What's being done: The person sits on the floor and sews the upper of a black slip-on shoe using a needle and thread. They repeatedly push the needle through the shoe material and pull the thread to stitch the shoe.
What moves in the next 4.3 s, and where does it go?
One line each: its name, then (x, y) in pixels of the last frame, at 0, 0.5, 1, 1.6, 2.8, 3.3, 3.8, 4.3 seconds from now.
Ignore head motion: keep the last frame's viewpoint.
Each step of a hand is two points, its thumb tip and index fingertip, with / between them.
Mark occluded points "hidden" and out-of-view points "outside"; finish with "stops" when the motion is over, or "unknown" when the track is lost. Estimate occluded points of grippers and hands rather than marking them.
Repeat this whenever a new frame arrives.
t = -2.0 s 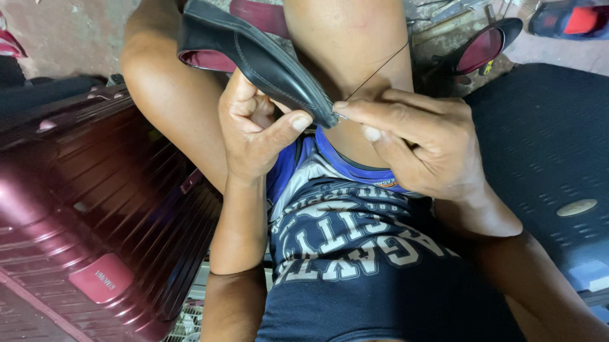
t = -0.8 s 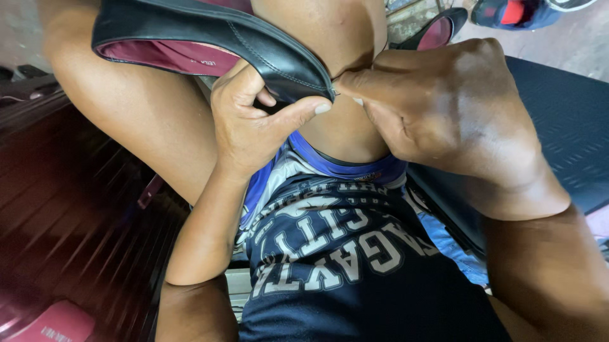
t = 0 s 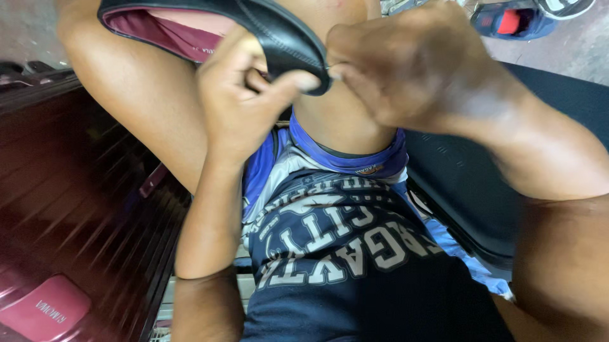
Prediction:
black slip-on shoe with pink lining: (224, 27) (233, 51) (235, 53) (228, 41) (244, 48) (245, 50) (244, 43) (258, 47)
yellow-handled stitching awl: (333, 68) (406, 43) (421, 41) (407, 48) (359, 75) (359, 78) (368, 73) (398, 64)
black sewing thread: hidden hidden (234, 61) (252, 65) hidden hidden hidden (356, 102)
left hand: (304, 72)/(282, 57) (264, 118)/(233, 85) (268, 104)/(252, 86) (235, 75)/(244, 82) (287, 82)/(282, 103) (290, 86)/(278, 107) (283, 64)/(286, 71) (333, 108)/(281, 48)
right hand: (342, 67)/(360, 71) (379, 61)/(366, 50) (389, 59)/(380, 51) (371, 61)/(367, 53) (352, 85)/(360, 77) (373, 76)/(385, 72) (361, 93)/(415, 78) (372, 93)/(438, 75)

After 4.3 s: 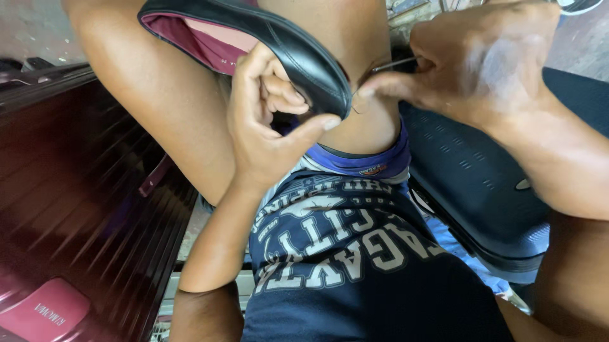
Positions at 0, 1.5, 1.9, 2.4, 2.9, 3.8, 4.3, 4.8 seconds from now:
black slip-on shoe with pink lining: (255, 46) (241, 59) (251, 60) (256, 67) (247, 63) (283, 31) (253, 45) (257, 43)
yellow-handled stitching awl: (400, 64) (412, 87) (388, 139) hidden hidden (418, 43) (385, 54) (401, 51)
black sewing thread: (356, 103) (345, 123) (354, 158) (368, 169) (360, 148) (268, 85) (178, 81) (279, 61)
left hand: (331, 109)/(279, 47) (310, 147)/(311, 97) (370, 167)/(346, 90) (375, 171)/(338, 82) (366, 159)/(334, 96) (288, 84)/(285, 75) (75, 70)/(84, 129) (290, 68)/(274, 58)
right hand: (372, 94)/(441, 76) (379, 114)/(384, 109) (352, 147)/(351, 137) (454, 82)/(437, 75) (387, 144)/(366, 107) (366, 73)/outside (344, 83)/(358, 9) (347, 82)/(364, 4)

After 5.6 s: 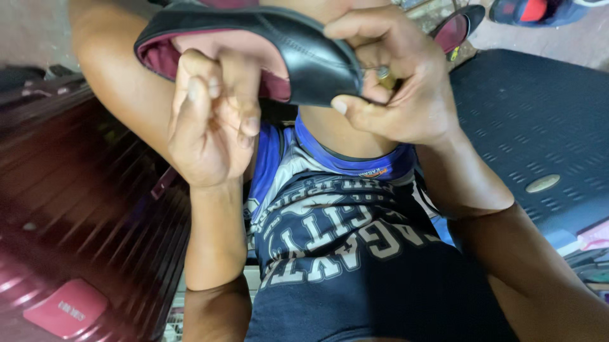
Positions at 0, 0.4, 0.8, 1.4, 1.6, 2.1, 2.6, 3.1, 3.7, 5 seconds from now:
black slip-on shoe with pink lining: (252, 52) (254, 54) (254, 56) (258, 55) (248, 50) (244, 62) (220, 66) (220, 64) (216, 61) (225, 36)
yellow-handled stitching awl: (383, 74) (392, 91) (385, 93) (387, 97) (388, 98) (390, 102) (381, 145) (382, 147) (334, 86) hidden
black sewing thread: (266, 73) (370, 71) (372, 64) (376, 51) (385, 47) (366, 86) (357, 75) (357, 75) (357, 75) hidden
left hand: (213, 80)/(225, 84) (290, 82)/(275, 87) (300, 76)/(270, 88) (293, 84)/(266, 96) (280, 81)/(258, 97) (317, 121)/(304, 94) (297, 133)/(278, 103) (299, 133)/(278, 96) (312, 104)/(294, 83) (327, 97)/(309, 74)
right hand: (333, 102)/(335, 31) (368, 131)/(380, 14) (356, 139)/(366, 59) (372, 117)/(374, 121) (362, 101)/(365, 110) (406, 74)/(384, 85) (352, 130)/(331, 112) (349, 129)/(325, 111) (371, 97)/(347, 80) (344, 85)/(352, 76)

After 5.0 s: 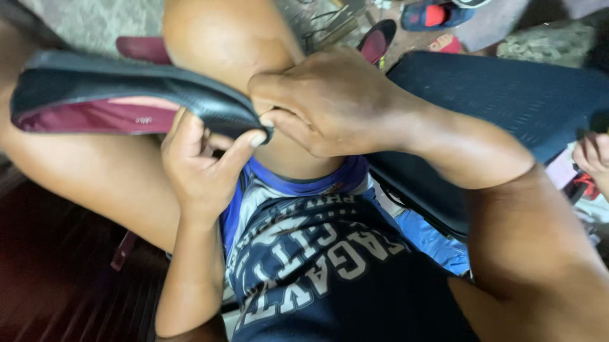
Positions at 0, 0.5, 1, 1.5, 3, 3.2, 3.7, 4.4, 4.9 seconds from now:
black slip-on shoe with pink lining: (138, 93) (142, 92) (137, 109) (118, 95) (131, 105) (139, 99) (157, 101) (164, 122) (156, 122)
yellow-handled stitching awl: hidden (293, 92) (302, 86) (308, 51) (251, 124) (262, 118) (277, 117) (336, 111) (312, 128)
black sewing thread: hidden hidden hidden (116, 122) hidden hidden hidden (276, 136) (260, 136)
left hand: (260, 129)/(237, 111) (199, 123)/(191, 116) (117, 176)/(93, 169) (186, 143)/(167, 135) (204, 130)/(195, 154) (205, 133)/(186, 156) (196, 117)/(194, 111) (283, 151)/(248, 147) (248, 151)/(237, 157)
right hand: (270, 118)/(275, 108) (278, 109)/(270, 101) (280, 102)/(273, 96) (274, 81)/(271, 80) (258, 124)/(261, 121) (274, 116)/(276, 114) (281, 138)/(331, 116) (312, 128)/(364, 107) (281, 167)/(295, 127)

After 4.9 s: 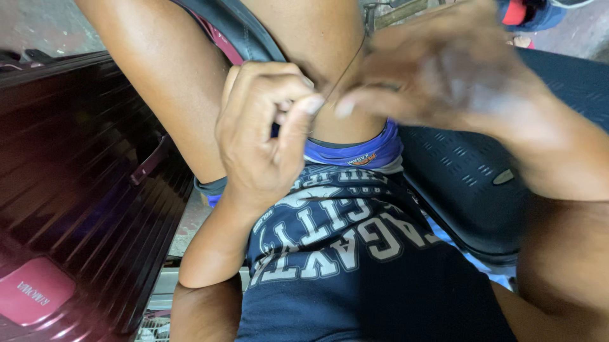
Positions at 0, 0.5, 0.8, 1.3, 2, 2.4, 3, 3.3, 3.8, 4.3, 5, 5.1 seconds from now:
black slip-on shoe with pink lining: (238, 36) (235, 68) (234, 65) (223, 70) (228, 65) (258, 61) (212, 27) (205, 23) (205, 21) (206, 18) (203, 18) (203, 14)
yellow-handled stitching awl: (385, 87) (364, 106) (363, 113) hidden hidden (337, 122) (360, 39) (367, 38) (358, 33) (357, 38) (352, 62) (354, 66)
black sewing thread: (341, 76) (306, 133) (302, 145) (306, 163) (307, 146) (332, 52) (245, 60) (227, 35) (232, 33) (339, 27) (329, 57) (329, 90)
left hand: (318, 94)/(306, 96) (238, 140)/(228, 115) (301, 150)/(274, 97) (319, 157)/(240, 86) (295, 153)/(229, 83) (263, 109)/(269, 89) (228, 67)/(225, 73) (176, 66)/(145, 118) (199, 68)/(188, 52) (258, 73)/(245, 51) (242, 60)/(245, 64) (252, 55)/(250, 60)
right hand: (340, 122)/(366, 84) (335, 134)/(347, 128) (322, 153)/(336, 143) (339, 101)/(326, 92) (314, 140)/(288, 101) (296, 153)/(288, 81) (315, 67)/(310, 5) (318, 66)/(313, 3) (312, 62)/outside (318, 68)/(310, 8) (306, 92)/(304, 3) (321, 116)/outside

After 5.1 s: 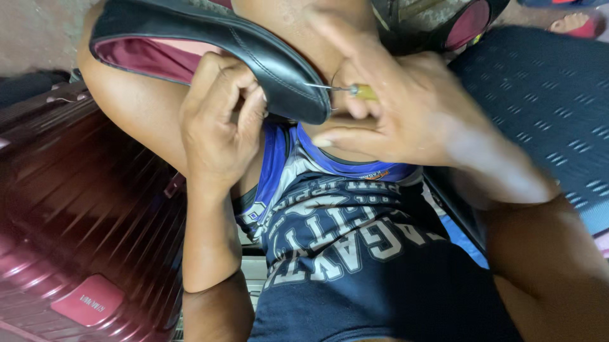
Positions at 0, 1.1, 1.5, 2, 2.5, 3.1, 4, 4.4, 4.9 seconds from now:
black slip-on shoe with pink lining: (214, 52) (231, 52) (221, 49) (209, 67) (209, 63) (204, 54) (228, 61) (242, 66) (221, 66)
yellow-handled stitching awl: (354, 90) (357, 70) (359, 61) (358, 120) (321, 124) (321, 94) (362, 77) (393, 53) (383, 49)
black sewing thread: (335, 110) hidden hidden hidden hidden hidden (257, 87) (220, 64) (232, 119)
left hand: (261, 83)/(258, 88) (268, 78)/(239, 105) (298, 113)/(287, 95) (290, 140)/(277, 114) (292, 131)/(277, 108) (314, 112)/(282, 88) (249, 97)/(228, 85) (272, 122)/(242, 92) (190, 116)/(212, 131)
right hand: (326, 137)/(323, 23) (354, 62)/(346, 80) (354, 66)/(341, 81) (349, 101)/(324, 83) (335, 117)/(300, 104) (356, 103)/(329, 87) (325, 81)/(326, 74) (356, 68)/(353, 64) (361, 71)/(349, 64)

